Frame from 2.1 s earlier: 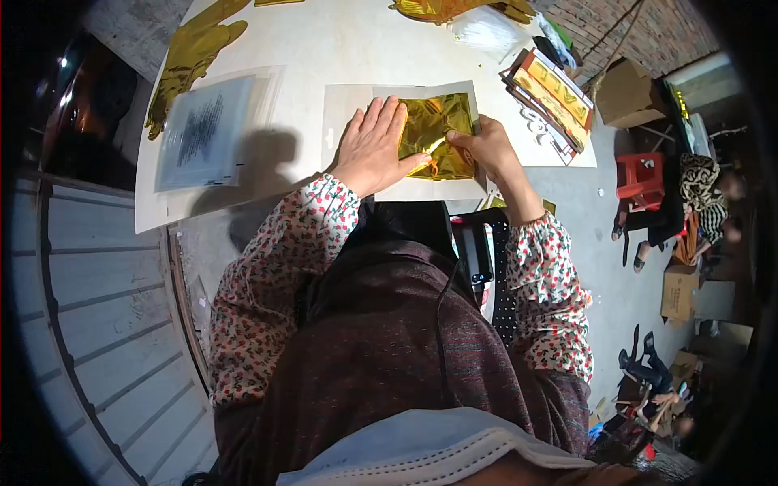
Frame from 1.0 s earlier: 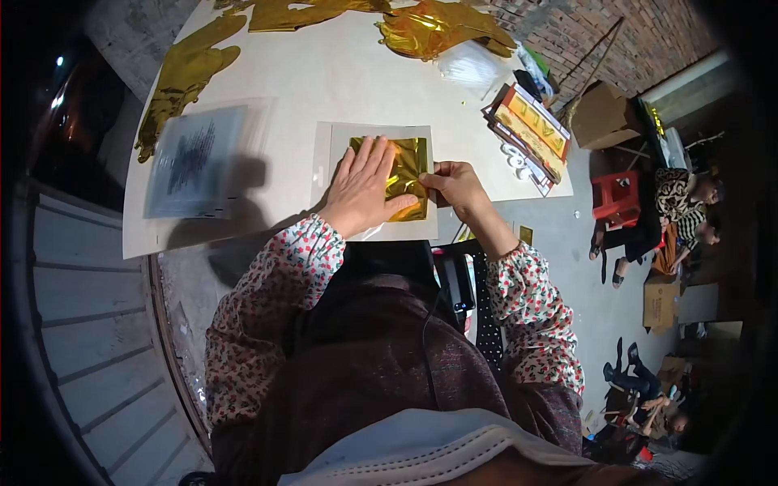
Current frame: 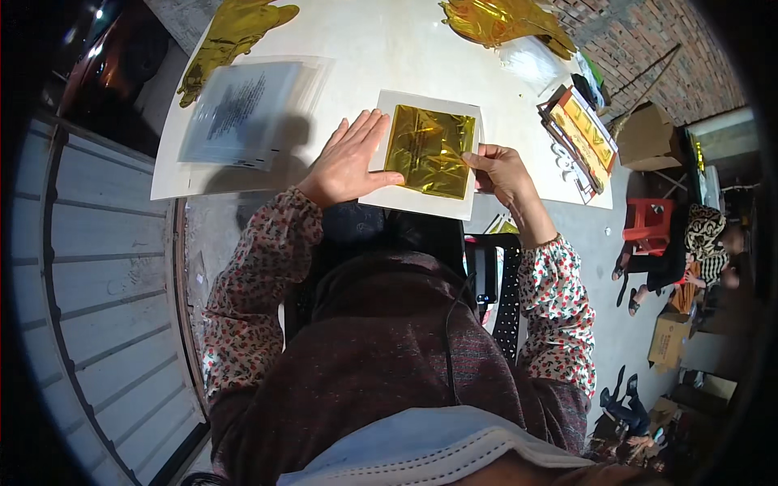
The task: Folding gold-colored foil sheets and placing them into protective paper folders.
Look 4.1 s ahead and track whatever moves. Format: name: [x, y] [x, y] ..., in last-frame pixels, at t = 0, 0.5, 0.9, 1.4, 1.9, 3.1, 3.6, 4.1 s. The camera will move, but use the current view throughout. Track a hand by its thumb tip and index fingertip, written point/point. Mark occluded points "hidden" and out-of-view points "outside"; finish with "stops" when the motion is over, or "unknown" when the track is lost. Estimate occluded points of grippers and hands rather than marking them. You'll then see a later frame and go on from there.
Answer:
folded gold foil square: [429, 151] [429, 152] [428, 153] [422, 155] [409, 149] [430, 145] [421, 140] [410, 138]
left hand: [398, 179]/[381, 118] [397, 174]/[404, 130] [396, 177]/[406, 133] [390, 184]/[400, 136] [391, 181]/[401, 134] [374, 165]/[376, 119] [370, 156]/[374, 121] [376, 162]/[381, 126]
right hand: [464, 151]/[468, 159] [462, 154]/[466, 162] [468, 168]/[473, 137] [454, 167]/[464, 126] [413, 152]/[430, 101] [472, 189]/[476, 164] [457, 185]/[461, 150] [454, 186]/[457, 153]

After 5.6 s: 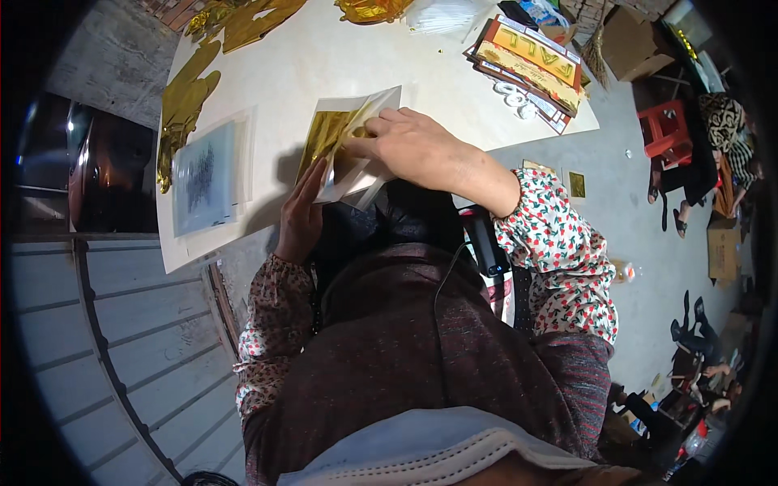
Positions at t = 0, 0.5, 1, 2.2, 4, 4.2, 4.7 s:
folded gold foil square: [333, 143] [322, 134] [318, 136] [319, 105] [329, 117] [331, 116] [324, 118]
clear plastic sleeve: [350, 141] [354, 142] [334, 140] [335, 111] [347, 121] [348, 122] [340, 126]
thin white straw: hidden hidden hidden [398, 80] [384, 109] stops
left hand: [312, 195]/[321, 162] [340, 206]/[337, 159] [309, 184]/[312, 153] [372, 121]/[361, 113] [375, 123]/[372, 118] [376, 126]/[375, 122] [371, 124]/[368, 119]
right hand: [385, 154]/[346, 141] [343, 171]/[328, 122] [444, 45]/[446, 48] [436, 93]/[423, 91] [399, 121]/[400, 99] [402, 125]/[405, 96] [392, 129]/[398, 99]

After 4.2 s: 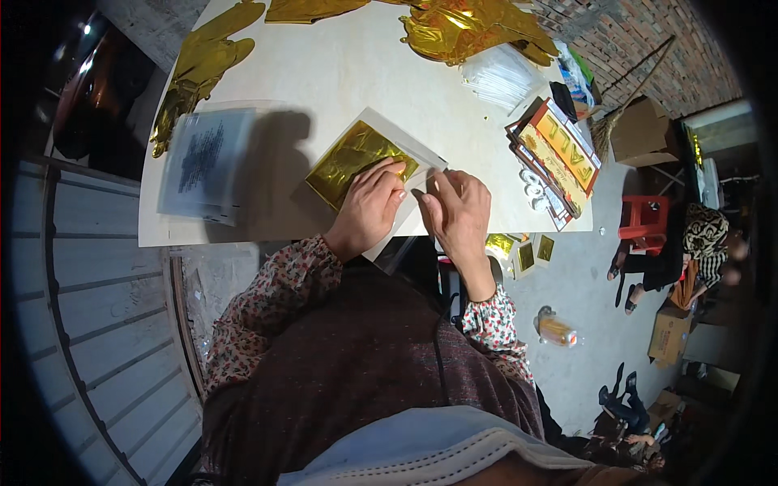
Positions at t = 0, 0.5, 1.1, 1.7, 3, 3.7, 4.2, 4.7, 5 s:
folded gold foil square: [356, 163] [350, 163] [355, 166] [378, 169] [379, 156] [371, 143] [372, 144] [379, 144] [378, 148]
clear plastic sleeve: [372, 175] [363, 176] [368, 180] [375, 184] [381, 169] [375, 156] [373, 158] [381, 154] [380, 160]
left hand: [400, 191]/[400, 187] [396, 187]/[394, 181] [402, 214]/[407, 187] [373, 189]/[374, 142] [395, 219]/[408, 193] [392, 200]/[405, 177] [392, 198]/[408, 176] [401, 204]/[414, 179] [381, 240]/[388, 194]
right hand: [424, 197]/[438, 168] [413, 197]/[430, 167] [403, 188]/[403, 152] [418, 186]/[419, 159] [437, 247]/[434, 228] [456, 207]/[451, 204] [444, 203]/[445, 196] [531, 370]/[536, 371] [499, 286]/[508, 259]

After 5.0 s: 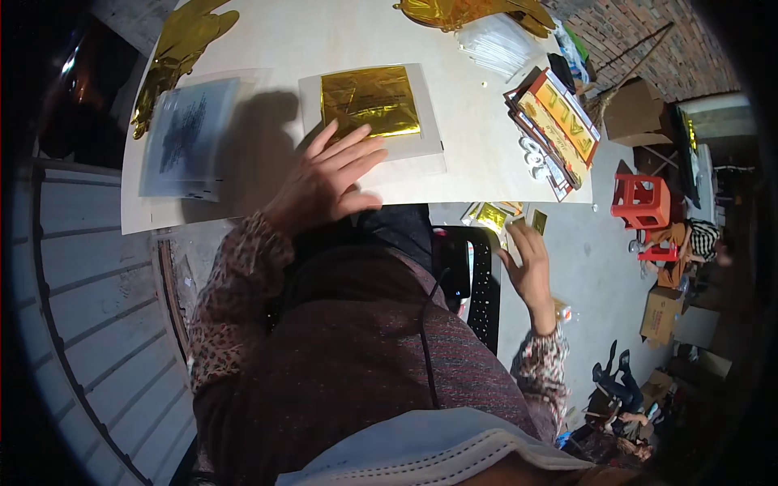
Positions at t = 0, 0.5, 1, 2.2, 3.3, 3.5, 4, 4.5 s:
folded gold foil square: [370, 103] [370, 103] [378, 139] [415, 191] hidden hidden hidden hidden
clear plastic sleeve: [372, 117] [372, 117] [376, 148] [416, 199] hidden hidden hidden hidden
left hand: [373, 201]/[381, 151] [325, 220]/[328, 202] [329, 206]/[323, 208] [358, 252]/[375, 236] [246, 193]/[247, 176] [231, 197]/[203, 173] [243, 186]/[230, 167] [165, 159]/[146, 151]
right hand: [499, 254]/[508, 225] [446, 217]/[441, 188] [447, 185]/[453, 188] [450, 243]/[437, 220] [557, 234]/[543, 236] [515, 212]/[502, 200] [362, 156]/[353, 142] [258, 158]/[244, 125]

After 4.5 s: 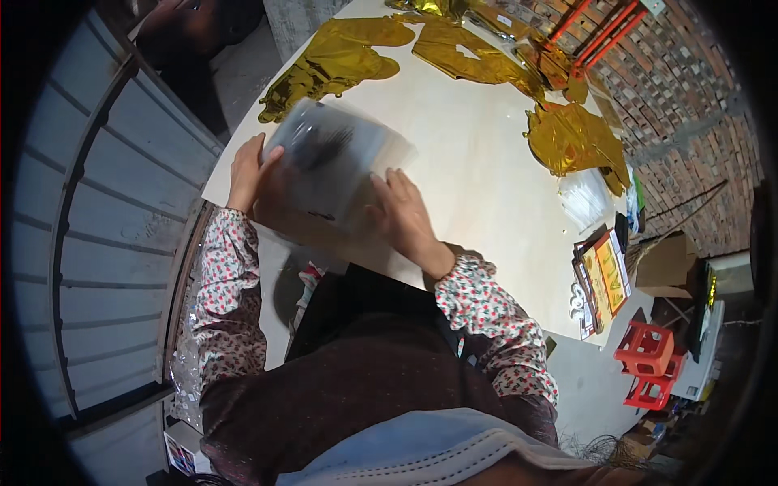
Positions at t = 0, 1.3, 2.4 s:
stack of clear plastic sleeves: [323, 160] hidden [267, 152]
flat gold foil balloon: [468, 56] [465, 42] [445, 57]
left hand: [281, 153]/[263, 132] [438, 39]/[418, 35] [432, 56]/[429, 60]
right hand: [372, 207]/[376, 175] [490, 41]/[488, 52] [455, 60]/[460, 60]

